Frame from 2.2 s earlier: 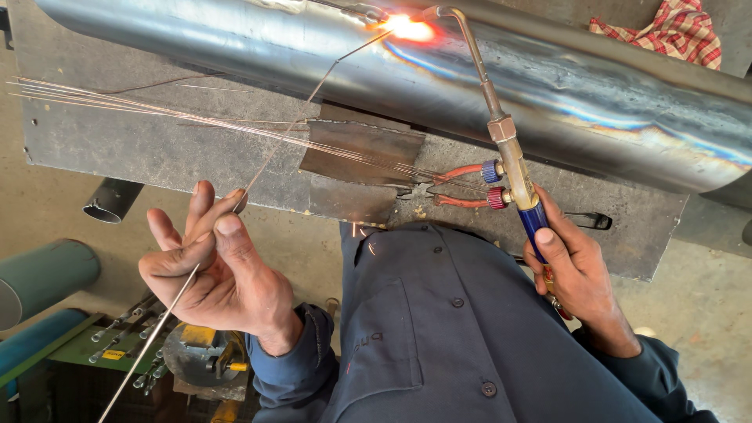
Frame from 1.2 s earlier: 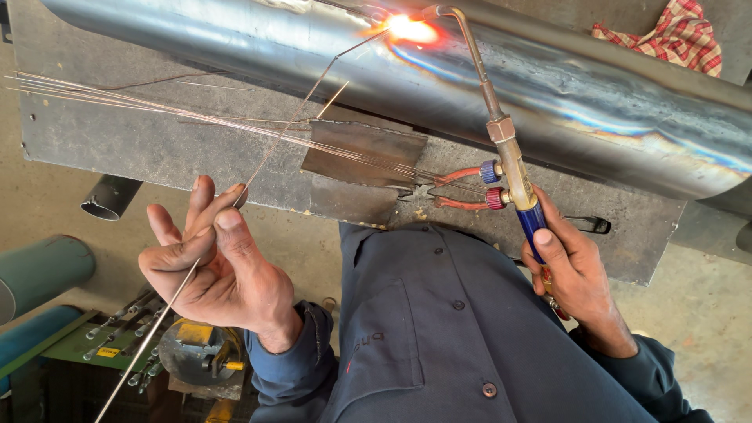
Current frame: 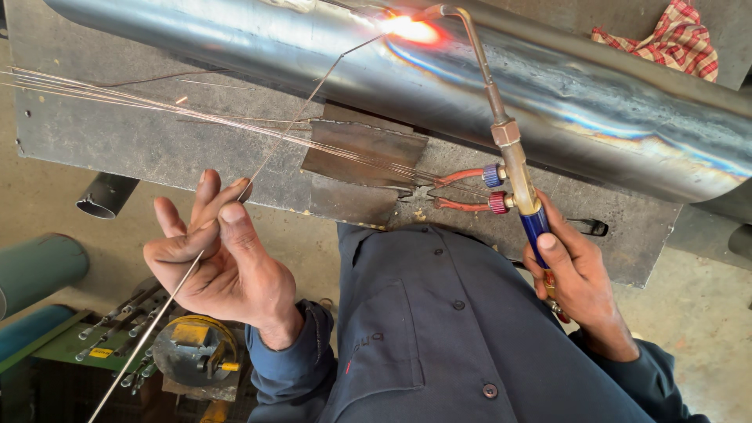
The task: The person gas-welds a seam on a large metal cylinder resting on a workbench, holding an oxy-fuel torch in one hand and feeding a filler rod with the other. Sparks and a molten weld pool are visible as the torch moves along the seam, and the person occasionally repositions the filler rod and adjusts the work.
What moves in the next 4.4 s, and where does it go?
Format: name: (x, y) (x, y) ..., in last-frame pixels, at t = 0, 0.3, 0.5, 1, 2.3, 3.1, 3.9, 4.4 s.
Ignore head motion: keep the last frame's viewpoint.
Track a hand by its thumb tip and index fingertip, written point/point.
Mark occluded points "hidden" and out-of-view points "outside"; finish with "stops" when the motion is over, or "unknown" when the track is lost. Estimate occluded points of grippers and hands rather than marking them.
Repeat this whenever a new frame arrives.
left hand: (229, 202)/(212, 237) (225, 201)/(210, 234) (224, 200)/(210, 233) (224, 199)/(205, 232) (225, 190)/(211, 225) (232, 189)/(217, 222) (228, 183)/(209, 210) (229, 181)/(217, 210)

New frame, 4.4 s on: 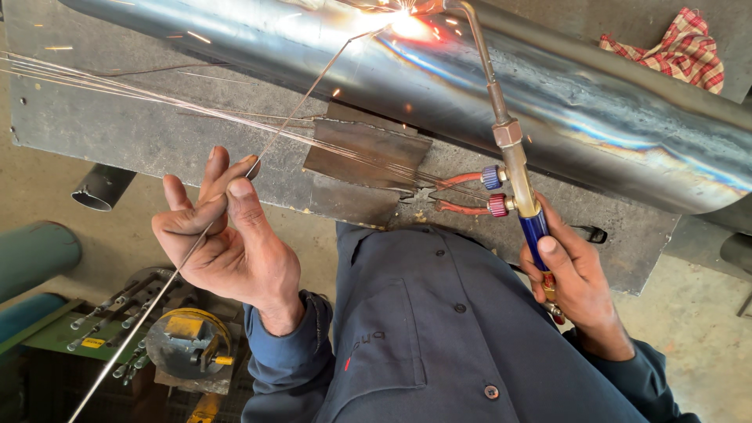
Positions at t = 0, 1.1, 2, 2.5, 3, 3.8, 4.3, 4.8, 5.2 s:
oxy-fuel welding torch with blue handle: (516, 162) (517, 162) (507, 157) (507, 156) (513, 162) (522, 173) (530, 140) (524, 118) (480, 172)
thin metal filler rod: (229, 202) (228, 214) (222, 209) (222, 210) (233, 193) (228, 189) (197, 253) (185, 223) (182, 238)
left hand: (239, 179)/(225, 209) (222, 206)/(204, 237) (221, 197)/(207, 230) (223, 197)/(209, 229) (225, 197)/(217, 219) (221, 217)/(206, 197) (216, 240)/(224, 217) (207, 242)/(216, 215) (205, 259)/(182, 187)
right hand: (544, 240)/(533, 194) (540, 240)/(532, 193) (533, 234)/(526, 188) (533, 231)/(524, 187) (536, 239)/(526, 191) (532, 256)/(530, 199) (530, 221)/(528, 177) (490, 177)/(480, 136) (462, 258)/(469, 211)

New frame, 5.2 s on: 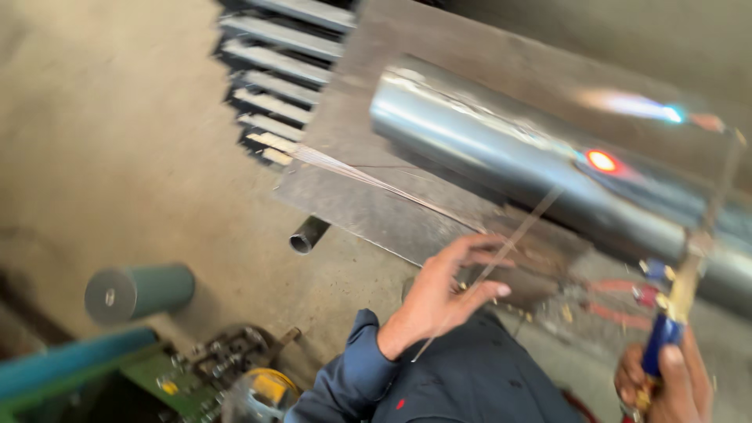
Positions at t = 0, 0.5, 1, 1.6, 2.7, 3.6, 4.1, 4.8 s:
oxy-fuel welding torch with blue handle: (685, 280) (673, 289) (683, 286) (671, 285) (671, 282) (668, 279) stops
thin metal filler rod: (486, 271) (491, 258) (482, 262) (494, 255) (495, 253) stops
left hand: (505, 290)/(497, 237) (488, 301)/(468, 241) (473, 278)/(469, 265) (481, 273)/(462, 281) (479, 274)/(458, 285) (479, 271)/(457, 282) stops
right hand: (674, 353)/(662, 315) (671, 367)/(666, 321) (713, 362)/(698, 316) (700, 358)/(692, 318) (702, 355)/(692, 314) (700, 350)/(688, 310) stops

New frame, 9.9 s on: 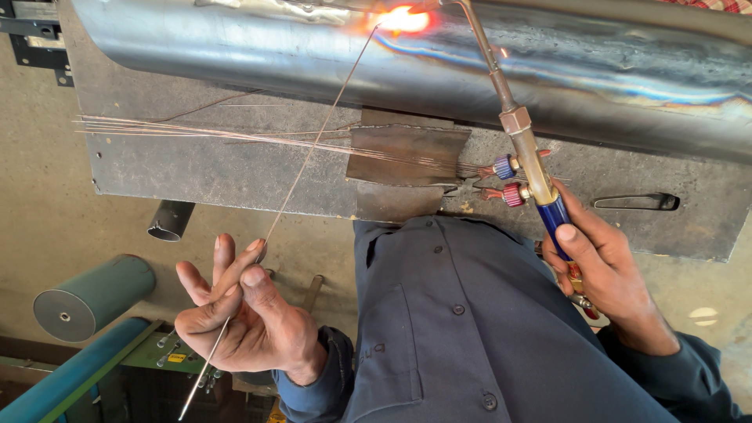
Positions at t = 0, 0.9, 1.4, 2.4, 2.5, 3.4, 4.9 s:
left hand: (244, 267)/(230, 293) (254, 257)/(238, 287) (257, 256)/(240, 287) (265, 247)/(251, 280) (263, 246)/(251, 279) (258, 239)/(245, 274) (250, 252)/(236, 280)

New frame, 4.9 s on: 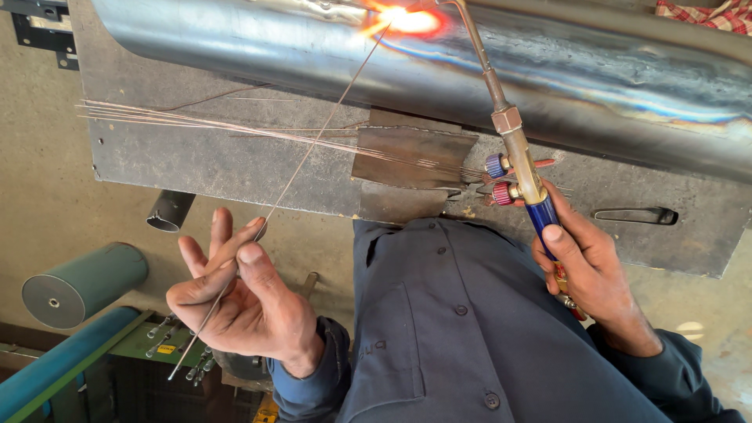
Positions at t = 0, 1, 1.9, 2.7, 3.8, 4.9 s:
thin metal filler rod: (275, 206) (274, 205) (275, 200) (277, 196) (278, 196) (281, 190)
left hand: (246, 243)/(231, 272) (245, 240)/(232, 272) (249, 236)/(232, 269) (248, 229)/(234, 265) (252, 228)/(235, 259) (256, 217)/(241, 253)

